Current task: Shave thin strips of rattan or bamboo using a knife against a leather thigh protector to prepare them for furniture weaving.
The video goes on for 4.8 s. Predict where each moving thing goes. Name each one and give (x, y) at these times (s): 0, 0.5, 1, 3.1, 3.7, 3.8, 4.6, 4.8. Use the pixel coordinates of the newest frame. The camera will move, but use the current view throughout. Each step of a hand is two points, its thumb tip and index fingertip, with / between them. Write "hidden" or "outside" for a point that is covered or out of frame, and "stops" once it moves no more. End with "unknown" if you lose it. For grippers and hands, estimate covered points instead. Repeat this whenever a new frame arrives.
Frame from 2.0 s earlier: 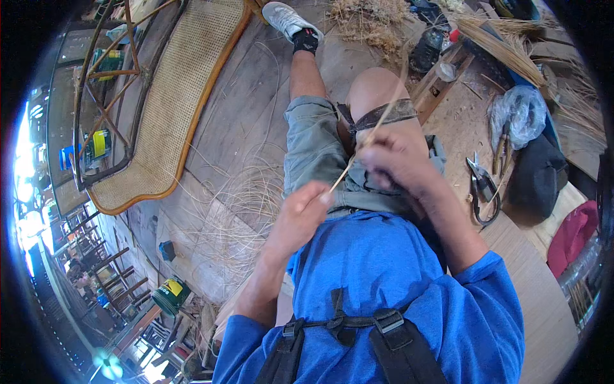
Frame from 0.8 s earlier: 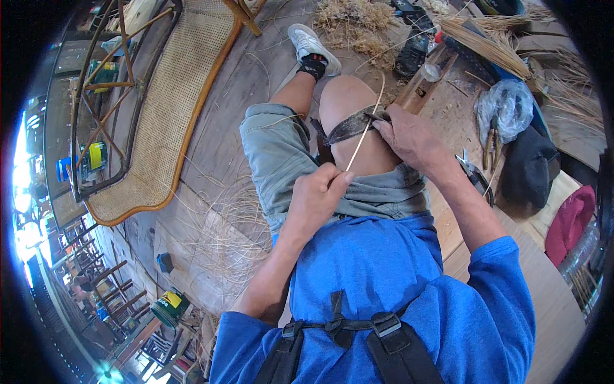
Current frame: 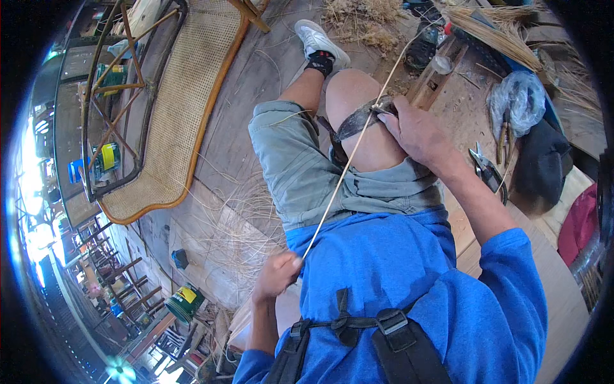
knife with black-wrapped handle: (384, 109) (389, 115) (381, 114) (392, 114) (390, 112) (388, 113) (403, 110) (422, 101)
thin rattan strip: (353, 154) (380, 97) (351, 154) (386, 93) (353, 150) (352, 147) (357, 155) (377, 123)
left hand: (300, 258)/(293, 274) (374, 116)/(367, 131) (303, 237)/(294, 241) (371, 129)/(365, 147) (304, 198)/(297, 197) (324, 158)/(316, 164) (294, 269)/(291, 279) (351, 165)/(351, 167)
right hand: (386, 117)/(401, 110) (390, 122)/(402, 119) (383, 121)/(396, 118) (401, 116)/(416, 112) (391, 120)/(403, 117) (389, 120)/(401, 116) (403, 116)/(414, 110) (417, 109)/(426, 106)

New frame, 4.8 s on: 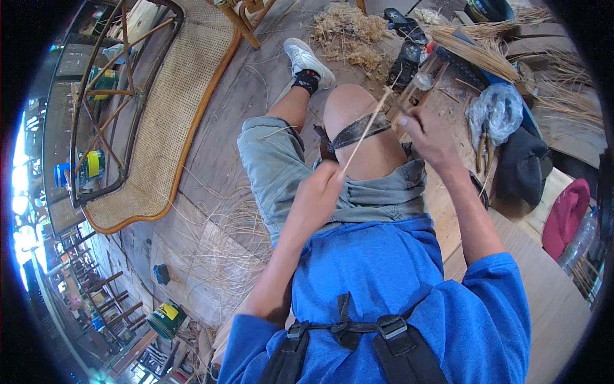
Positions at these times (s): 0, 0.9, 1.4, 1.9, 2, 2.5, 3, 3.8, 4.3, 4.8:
knife with black-wrapped handle: (407, 113) (386, 120) (383, 127) (381, 126) (378, 127) (382, 126) (387, 124) (384, 129) (392, 119) (366, 131)
thin rattan strip: (365, 134) (358, 146) (379, 105) (337, 177) (337, 176) (385, 104) (348, 167) (360, 152) hidden hidden
left hand: (340, 174)/(339, 176) (324, 195)/(316, 202) (364, 139)/(359, 152) (261, 287)/(258, 295) (258, 287)/(255, 295) (364, 132)/(350, 142) (295, 254)/(286, 267) (328, 208)/(315, 223) (218, 276)/(224, 288) (275, 176)/(272, 170)
right hand: (402, 121)/(410, 118) (388, 123)/(401, 125) (386, 131)/(399, 132) (381, 131)/(395, 131) (380, 133)/(394, 132) (383, 132)/(395, 131) (387, 129)/(398, 130) (384, 136)/(397, 137) (394, 125)/(404, 125) (343, 103)/(333, 94)

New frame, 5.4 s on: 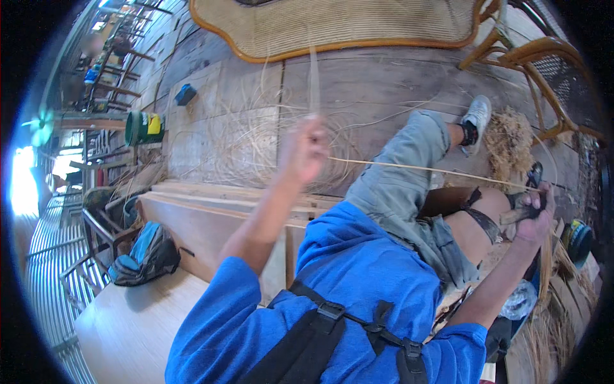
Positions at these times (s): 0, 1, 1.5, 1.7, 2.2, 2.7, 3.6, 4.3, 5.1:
knife with black-wrapped handle: (523, 210) (468, 218) (505, 246) (500, 243) (495, 275) (481, 276) (483, 272) (482, 267) (481, 265)
thin rattan strip: (413, 167) (351, 157) (360, 109) (360, 109) (360, 109) (414, 89) hidden hidden hidden
left hand: (316, 117)/(318, 122) (415, 179)/(408, 177) (107, 124)/(107, 133) (117, 155)/(117, 163) (309, 173)/(306, 175) (367, 141)/(363, 133) (239, 157)/(243, 157) (335, 146)/(332, 148) (366, 151)/(361, 150)
right hand: (550, 190)/(546, 184) (485, 190)/(481, 189) (530, 221)/(525, 218) (524, 216)/(517, 212) (512, 251)/(508, 255) (497, 261)/(484, 266) (499, 254)/(486, 259) (498, 250)/(485, 253) (500, 249)/(485, 248)

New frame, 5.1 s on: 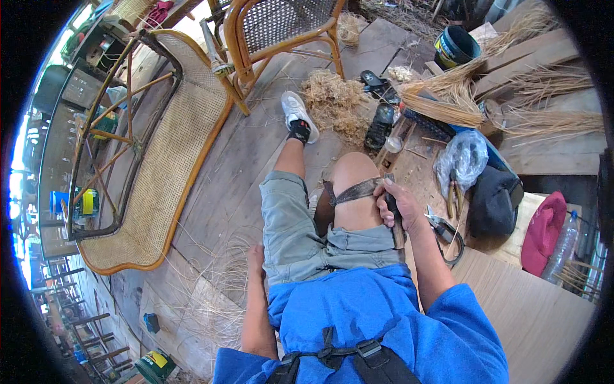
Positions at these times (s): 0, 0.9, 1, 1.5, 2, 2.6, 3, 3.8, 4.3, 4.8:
knife with black-wrapped handle: (392, 206) (399, 212) (396, 216) (420, 187) (411, 196) (397, 210) (384, 223) (416, 180) (372, 194) (398, 196)
thin rattan strip: hidden hidden hidden hidden hidden hidden (352, 228) (370, 193) (339, 215) (356, 221)
left hand: (263, 244)/(262, 245) (275, 218)/(277, 217) (260, 212)/(261, 210) (312, 220)/(311, 216) (310, 218)/(309, 216) (323, 207)/(324, 204) (329, 237)/(331, 237) (358, 204)/(362, 206) (317, 247)/(309, 252) (330, 237)/(327, 246)
right hand: (388, 179)/(379, 195) (397, 188)/(387, 202) (390, 190)/(382, 204) (423, 162)/(420, 167) (457, 101)/(457, 101) (434, 148)/(436, 147) (377, 225)/(375, 217) (409, 184)/(412, 171) (371, 199)/(380, 194) (387, 199)/(392, 206)

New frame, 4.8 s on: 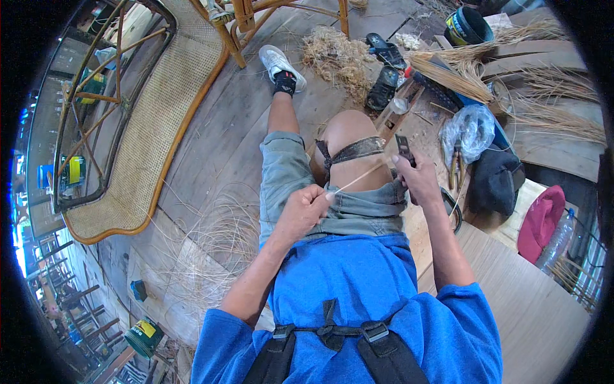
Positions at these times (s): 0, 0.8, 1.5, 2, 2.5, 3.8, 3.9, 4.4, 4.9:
knife with black-wrapped handle: (406, 156) (425, 177) (416, 163) (400, 179) (383, 196) (435, 129) (432, 128) (426, 130) (371, 156)
thin rattan strip: (360, 179) (403, 157) (395, 150) (373, 161) (399, 170) (366, 133) (365, 137) (363, 142) (366, 145)
left hand: (331, 194)/(326, 203) (378, 184)/(380, 188) (374, 172)/(378, 179) (367, 170)/(368, 171) (334, 176)/(337, 173) (345, 180)/(341, 194) (345, 183)/(342, 194) (345, 174)/(331, 185) (350, 165)/(343, 180)
right hand: (395, 159)/(398, 167) (431, 146)/(410, 147) (423, 131)/(397, 140) (376, 161)/(375, 144) (373, 197)/(361, 197) (426, 129)/(430, 129) (428, 128)/(432, 126) (418, 132)/(422, 129) (371, 160)/(381, 158)

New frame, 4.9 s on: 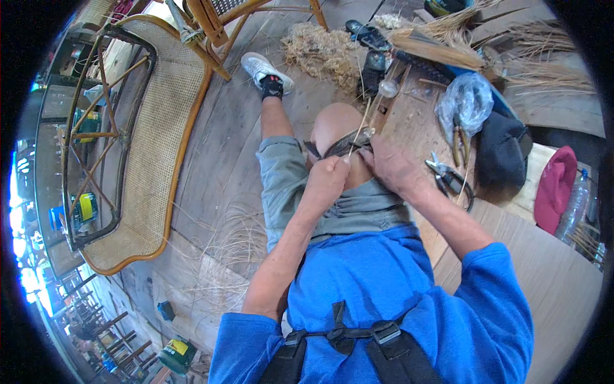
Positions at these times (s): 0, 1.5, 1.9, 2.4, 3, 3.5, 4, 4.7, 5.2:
knife with black-wrapped handle: (365, 147) (362, 137) (394, 112) (368, 141) (362, 140) (370, 138) (375, 136) (372, 133) (365, 141)
thin rattan strip: (357, 136) (348, 148) (351, 147) (336, 182) (331, 143) (314, 207) (380, 100) (333, 190) (355, 142)
left hand: (344, 160)/(340, 176) (325, 179)/(322, 185) (336, 178)/(329, 191) (296, 251)/(291, 265) (319, 197)/(308, 190) (152, 337)/(150, 274) (367, 149)/(352, 154) (280, 292)/(277, 302) (349, 159)/(340, 168)
right hand: (366, 151)/(376, 147) (362, 143)/(374, 141) (391, 119)/(394, 124) (369, 146)/(379, 144) (363, 145)/(373, 144) (370, 143)/(380, 141) (378, 145)/(385, 140) (374, 136)/(384, 136) (366, 146)/(378, 144)

